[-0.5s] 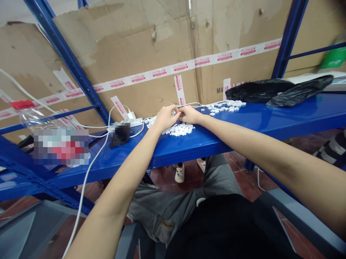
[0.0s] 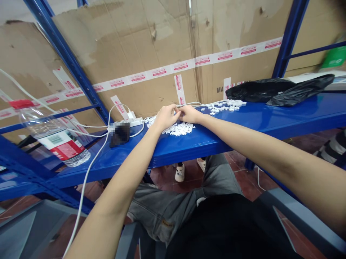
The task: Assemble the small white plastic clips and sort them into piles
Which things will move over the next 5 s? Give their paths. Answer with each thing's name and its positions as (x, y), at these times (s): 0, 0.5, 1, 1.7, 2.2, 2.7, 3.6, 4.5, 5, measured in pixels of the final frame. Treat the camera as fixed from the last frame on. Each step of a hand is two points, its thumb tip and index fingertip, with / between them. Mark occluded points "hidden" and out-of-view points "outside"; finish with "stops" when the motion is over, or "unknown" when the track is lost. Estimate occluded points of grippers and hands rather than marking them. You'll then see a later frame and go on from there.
left hand: (180, 113)/(177, 114) (180, 113)/(178, 115) (180, 113)/(177, 115) (180, 111)/(176, 115) (181, 112)/(176, 116) (180, 114)/(177, 118) (183, 116)/(179, 120) (187, 122)/(179, 125) (188, 122)/(180, 124)

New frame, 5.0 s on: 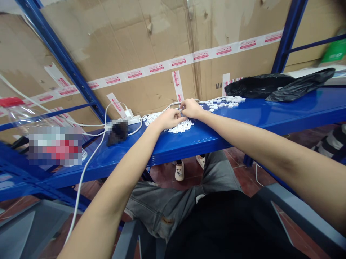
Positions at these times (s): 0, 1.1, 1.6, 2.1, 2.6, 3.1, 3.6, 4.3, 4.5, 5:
small white plastic clip: (181, 110) (182, 110) (182, 109) (181, 110) (179, 112) (178, 111) (174, 111) (174, 108) stops
left hand: (186, 120)/(178, 122) (185, 119)/(179, 122) (184, 117)/(178, 120) (182, 118)/(180, 118) (178, 116)/(178, 115) (179, 114)/(178, 111) (175, 111)/(177, 112) (173, 109)/(173, 110) stops
right hand: (184, 113)/(181, 110) (183, 113)/(180, 110) (183, 113)/(180, 110) (182, 114)/(180, 112) (178, 116)/(177, 115) (177, 114)/(177, 112) (175, 111)/(177, 110) stops

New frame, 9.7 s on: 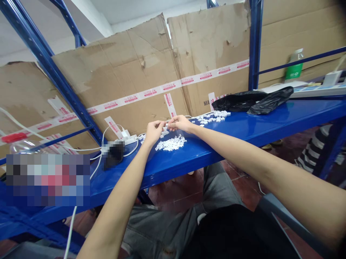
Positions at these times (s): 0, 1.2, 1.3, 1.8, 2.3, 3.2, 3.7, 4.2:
small white plastic clip: (167, 124) (175, 125) (176, 125) (175, 124) (174, 125) (168, 122) stops
left hand: (166, 122)/(167, 125) (180, 133)/(180, 136) (181, 134)/(181, 136) (183, 135)/(181, 138) (176, 129)/(176, 133) (167, 122)/(167, 125) stops
right hand: (167, 126)/(169, 125) (177, 127)/(176, 125) (178, 127)/(177, 126) (177, 127)/(176, 126) (175, 127)/(176, 125) (168, 124)/(169, 123) (167, 126)/(169, 124) (168, 126)/(169, 126)

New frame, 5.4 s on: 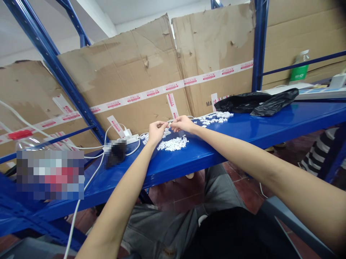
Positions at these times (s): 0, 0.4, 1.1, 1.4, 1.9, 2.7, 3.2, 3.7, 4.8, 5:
left hand: (168, 123)/(169, 125) (169, 124)/(169, 125) (170, 125)/(170, 126) (171, 125)/(171, 126) (171, 125)/(169, 127) (158, 130)/(157, 129) (164, 129)/(164, 130) (184, 135)/(180, 138) (180, 137)/(176, 137) (177, 136)/(176, 135)
right hand: (169, 126)/(172, 126) (169, 127)/(172, 127) (168, 127)/(172, 128) (169, 127)/(172, 128) (169, 128)/(171, 128) (176, 130)/(175, 132) (190, 125)/(194, 121) (189, 127)/(190, 123) (177, 131)/(176, 133) (176, 133)/(175, 133)

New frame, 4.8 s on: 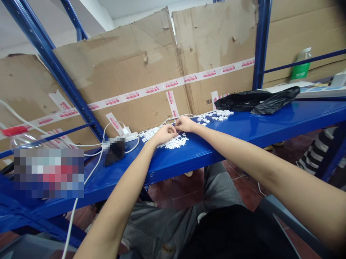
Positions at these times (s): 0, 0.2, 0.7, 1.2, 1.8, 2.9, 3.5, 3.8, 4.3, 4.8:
left hand: (180, 135)/(175, 135) (176, 134)/(176, 133) (171, 129)/(172, 127) (170, 126)/(169, 125) stops
right hand: (177, 129)/(176, 131) (176, 131)/(175, 131) (174, 132)/(172, 127) (170, 128)/(171, 125) (171, 125)/(171, 127) stops

